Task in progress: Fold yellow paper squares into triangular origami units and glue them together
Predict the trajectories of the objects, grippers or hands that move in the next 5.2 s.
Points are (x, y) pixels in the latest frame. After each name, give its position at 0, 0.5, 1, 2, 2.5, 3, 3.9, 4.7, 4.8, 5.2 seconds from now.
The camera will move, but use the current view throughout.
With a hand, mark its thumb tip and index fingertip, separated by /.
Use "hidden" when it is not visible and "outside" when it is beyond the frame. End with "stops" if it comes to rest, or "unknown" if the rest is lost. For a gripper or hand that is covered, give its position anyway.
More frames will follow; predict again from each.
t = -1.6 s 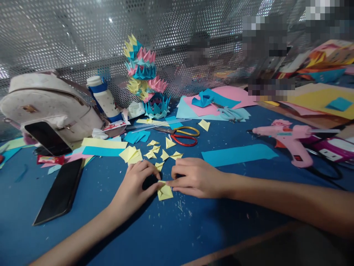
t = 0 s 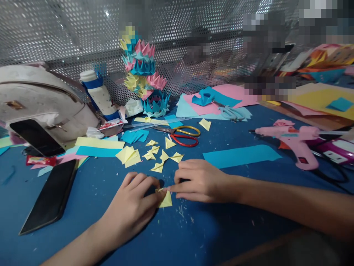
yellow origami paper unit: (165, 198) (164, 198) (168, 191) (168, 192) stops
left hand: (156, 196)/(168, 194) (162, 187)/(161, 189) (163, 183)/(159, 190) (163, 190)/(163, 191) (163, 187)/(161, 193) (161, 191)/(167, 196) (158, 200)/(164, 198) (163, 189)/(163, 195) stops
right hand: (176, 197)/(170, 192) (171, 195)/(175, 191) (170, 189)/(175, 188) (173, 187)/(178, 189) (172, 191)/(175, 189) (175, 193)/(169, 194) (176, 196)/(182, 191) (175, 189)/(176, 191) stops

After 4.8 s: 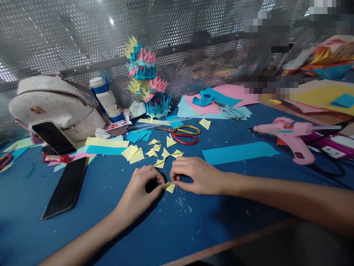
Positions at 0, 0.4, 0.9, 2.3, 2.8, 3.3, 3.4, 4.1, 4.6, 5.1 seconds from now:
left hand: (163, 182)/(163, 187) (163, 183)/(163, 188) (166, 184)/(166, 189) (164, 195)/(170, 191) (161, 199)/(170, 196) (160, 196)/(172, 191) (160, 195)/(171, 191) (162, 192)/(169, 191) (163, 198)/(172, 191) (163, 196)/(172, 191)
right hand: (175, 181)/(177, 183) (176, 180)/(177, 183) (172, 184)/(174, 186) (173, 181)/(176, 184) (173, 186)/(176, 188) (174, 185)/(176, 187) (173, 185)/(175, 187) (172, 188)/(174, 190) (173, 186)/(175, 185) (172, 188)/(179, 188)

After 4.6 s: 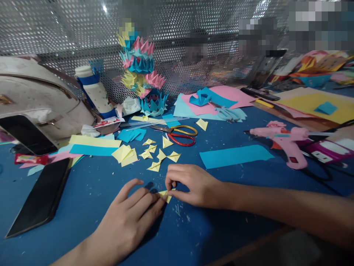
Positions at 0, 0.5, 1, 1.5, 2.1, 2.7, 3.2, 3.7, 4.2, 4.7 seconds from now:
yellow origami paper unit: (166, 196) (166, 196) (167, 196) (167, 196) (166, 195) (164, 196) (168, 195) (169, 185) (171, 190) (170, 181)
left hand: (158, 207)/(168, 199) (159, 205)/(168, 198) (157, 208)/(168, 196) (158, 210)/(168, 196) (154, 207)/(165, 200) (161, 194)/(160, 195) (167, 194)/(165, 193) (168, 184)/(169, 189) (170, 182)/(168, 188) (173, 183)/(169, 179)
right hand: (170, 192)/(171, 191) (168, 194)/(176, 194) (168, 191)/(173, 192) (170, 193)/(174, 192) (173, 201)/(175, 198) (170, 195)/(176, 195) (173, 193)/(175, 192) (172, 188)/(174, 186) (173, 190)/(178, 190) (169, 183)/(178, 188)

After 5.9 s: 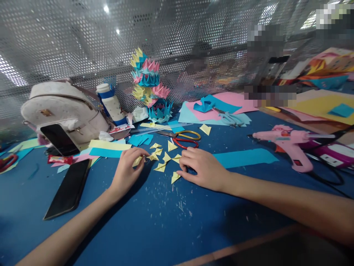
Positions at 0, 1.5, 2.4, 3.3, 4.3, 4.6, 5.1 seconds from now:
yellow paper square: (137, 160) (131, 154) (128, 153) (132, 156) (174, 181) (175, 186) (173, 186)
left hand: (145, 157)/(151, 157) (146, 165)/(158, 163) (152, 161)/(158, 154) (134, 155)/(134, 148) (172, 190)/(180, 189) (169, 184)/(174, 183) (165, 181)/(167, 180)
right hand: (176, 171)/(186, 172) (180, 175)/(196, 183) (179, 181)/(185, 189) (180, 177)/(179, 183) (177, 175)/(183, 178) (177, 179)/(184, 181) (177, 182)/(185, 183)

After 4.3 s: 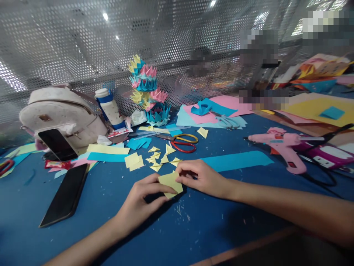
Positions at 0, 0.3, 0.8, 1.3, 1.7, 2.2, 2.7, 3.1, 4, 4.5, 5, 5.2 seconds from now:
yellow paper square: (171, 185) (172, 190) (170, 190) (172, 193) (174, 192) (172, 190) (172, 191) (173, 190) (170, 190) (174, 190) (173, 192) (171, 194)
left hand: (169, 194)/(177, 193) (166, 189)/(172, 187) (163, 185)/(164, 184) (162, 188)/(167, 191) (164, 200)/(173, 196) (161, 203)/(172, 199) (160, 204)/(172, 197) (160, 203)/(172, 196) (162, 208)/(170, 200) (166, 208)/(175, 195) (171, 194)/(167, 191) (168, 187)/(166, 187)
right hand: (174, 179)/(180, 182) (174, 183)/(181, 185) (174, 185)/(183, 187) (177, 183)/(175, 188) (178, 201)/(176, 193) (178, 190)/(173, 190) (178, 191)/(171, 191) (178, 190)/(171, 190) (174, 201)/(168, 192) (180, 185)/(193, 189) (171, 196)/(176, 187) (172, 186)/(175, 188)

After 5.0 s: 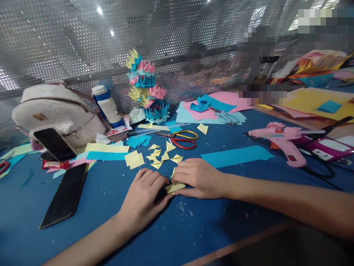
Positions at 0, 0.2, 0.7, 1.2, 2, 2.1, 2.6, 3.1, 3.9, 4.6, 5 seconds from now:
yellow paper square: (175, 188) (174, 190) (175, 195) (178, 195) (178, 196) (178, 196) (177, 195) (173, 195) (176, 195) stops
left hand: (173, 191)/(169, 188) (170, 184)/(168, 184) (167, 185)/(168, 187) (165, 209)/(177, 201) (169, 207)/(178, 201) (169, 207)/(177, 201) (174, 208)/(178, 203) (174, 215)/(176, 205) (176, 211)/(175, 194) (170, 187)/(171, 190) (166, 188)/(166, 190)
right hand: (174, 193)/(178, 184) (174, 183)/(177, 184) (177, 186)/(178, 186) (183, 199)/(177, 194) (183, 199)/(175, 194) (183, 199)/(176, 194) (183, 200)/(176, 194) (175, 197)/(179, 194) (179, 201)/(179, 186) (173, 194)/(179, 188) (175, 185)/(183, 189)

